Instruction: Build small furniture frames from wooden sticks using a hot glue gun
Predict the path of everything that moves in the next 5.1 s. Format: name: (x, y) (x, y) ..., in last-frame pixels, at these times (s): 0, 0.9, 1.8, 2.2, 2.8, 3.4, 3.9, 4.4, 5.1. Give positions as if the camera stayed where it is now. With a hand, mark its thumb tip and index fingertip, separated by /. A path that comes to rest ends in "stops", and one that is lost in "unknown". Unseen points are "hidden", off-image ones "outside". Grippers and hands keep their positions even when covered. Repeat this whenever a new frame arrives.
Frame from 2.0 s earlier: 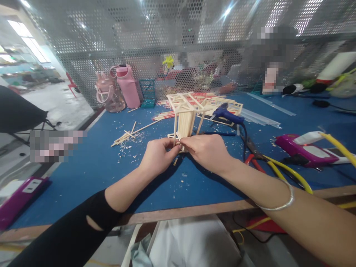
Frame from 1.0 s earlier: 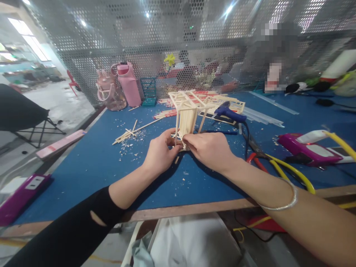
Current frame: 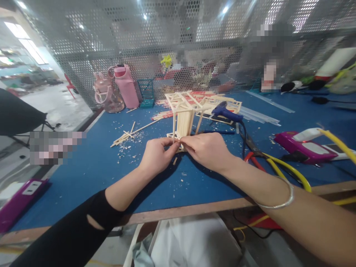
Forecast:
blue hot glue gun: (225, 112) (225, 112) (219, 111) (257, 79) (259, 122) (234, 156) (264, 136) (214, 128) (231, 156)
short wooden stick: (178, 141) (176, 140) (175, 139) (175, 140) (176, 139) (177, 136) (180, 138) (178, 139) (190, 178)
left hand: (178, 143)/(182, 145) (178, 143)/(180, 147) (176, 142)/(177, 150) (177, 143)/(177, 151) (177, 141)/(179, 142) (179, 138)/(179, 139) (184, 139)/(181, 137) (187, 143)/(184, 141) (186, 181)/(196, 187)
right hand: (184, 143)/(181, 145) (204, 124)/(204, 136) (225, 120)/(227, 112) (249, 93)/(250, 101) (251, 139)/(240, 140) (232, 170)/(223, 157) (238, 157)/(241, 150) (180, 133)/(194, 132) (194, 173)/(204, 166)

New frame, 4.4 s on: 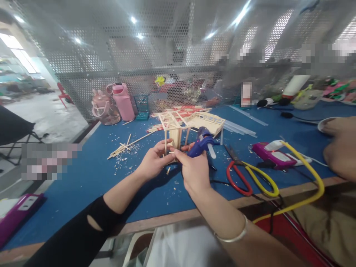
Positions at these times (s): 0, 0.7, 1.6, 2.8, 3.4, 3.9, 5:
blue hot glue gun: (201, 142) (211, 166) (202, 155) hidden (185, 181) (184, 180) (211, 165)
short wooden stick: (171, 152) (182, 186) hidden hidden hidden hidden hidden
left hand: (179, 156)/(177, 153) (178, 189)/(187, 194) (159, 154)/(155, 152) (160, 161)/(157, 154) (168, 164)/(160, 160) stops
right hand: (173, 147)/(185, 146) (185, 181)/(194, 175) (202, 161)/(201, 174) unknown

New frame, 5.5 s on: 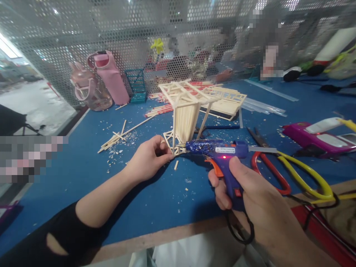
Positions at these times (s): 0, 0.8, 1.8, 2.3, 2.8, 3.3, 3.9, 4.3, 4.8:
blue hot glue gun: (224, 154) hidden (215, 94) (221, 106) stops
short wooden stick: hidden hidden hidden (195, 173) (190, 158) (186, 148) (193, 148) (193, 158) (179, 153)
left hand: (175, 155)/(162, 151) (160, 146)/(155, 145) (152, 130)/(155, 137) (199, 174)/(192, 156) (187, 166)/(176, 159) (181, 157)/(178, 158) (180, 166)/(169, 169) (156, 157)/(157, 156) (176, 163)/(171, 159)

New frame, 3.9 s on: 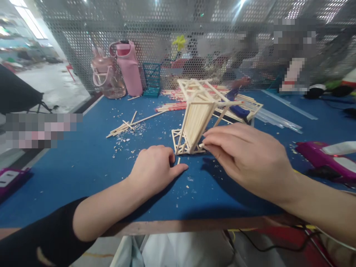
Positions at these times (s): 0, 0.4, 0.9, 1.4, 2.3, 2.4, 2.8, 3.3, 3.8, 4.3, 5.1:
short wooden stick: (202, 145) (200, 156) (185, 149) (184, 148) (194, 151) (194, 150) (190, 148) (184, 145) (183, 146) (198, 159) (186, 171)
left hand: (183, 163)/(172, 164) (161, 150)/(163, 150) (180, 159)/(176, 155) (178, 155)/(175, 158) (178, 154)/(176, 157) (178, 154)/(175, 157) (178, 154)/(175, 157) (179, 155)/(177, 156) (182, 155)/(176, 150) (191, 165)/(187, 170) (187, 176)/(186, 171)
right hand: (207, 148)/(200, 147) (213, 157)/(201, 157) (197, 152)/(191, 153) (193, 150)/(191, 155) (206, 152)/(203, 162) (204, 150)/(202, 160) (201, 147)/(196, 155) (195, 147)/(191, 152) (193, 152)/(189, 154) (205, 157)/(205, 158) (199, 165)/(198, 169)

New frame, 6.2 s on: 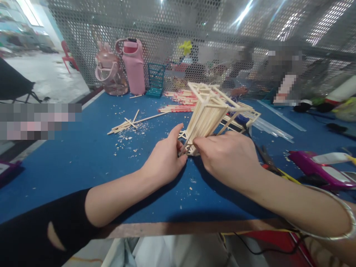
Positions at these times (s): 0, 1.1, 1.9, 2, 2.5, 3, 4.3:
short wooden stick: (190, 144) (188, 136) stops
left hand: (183, 156)/(183, 125) (192, 151)/(183, 118) (193, 150)/(187, 131) (188, 148)/(185, 117) (168, 108)/(170, 109) (154, 107)/(158, 110) unknown
right hand: (201, 144)/(201, 153) (246, 139)/(233, 131) (223, 142)/(213, 141) (226, 147)/(217, 149) (206, 153)/(206, 153) (249, 154)/(241, 153) unknown

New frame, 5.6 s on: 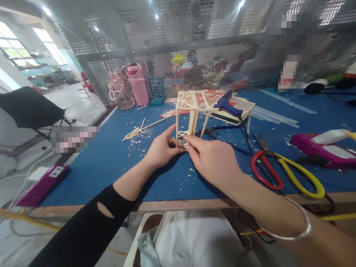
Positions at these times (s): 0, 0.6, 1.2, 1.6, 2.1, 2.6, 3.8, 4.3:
left hand: (186, 150)/(180, 124) (187, 150)/(183, 126) (187, 151)/(182, 126) (189, 147)/(180, 119) (190, 141)/(180, 120) (189, 144)/(179, 118) (146, 124)/(145, 123) (138, 125)/(142, 123)
right hand: (188, 146)/(182, 141) (187, 144)/(184, 146) (189, 145)/(184, 138) (210, 140)/(208, 135) (199, 134)/(192, 135) (199, 134)/(192, 135) (211, 138)/(207, 129) (221, 124)/(220, 126)

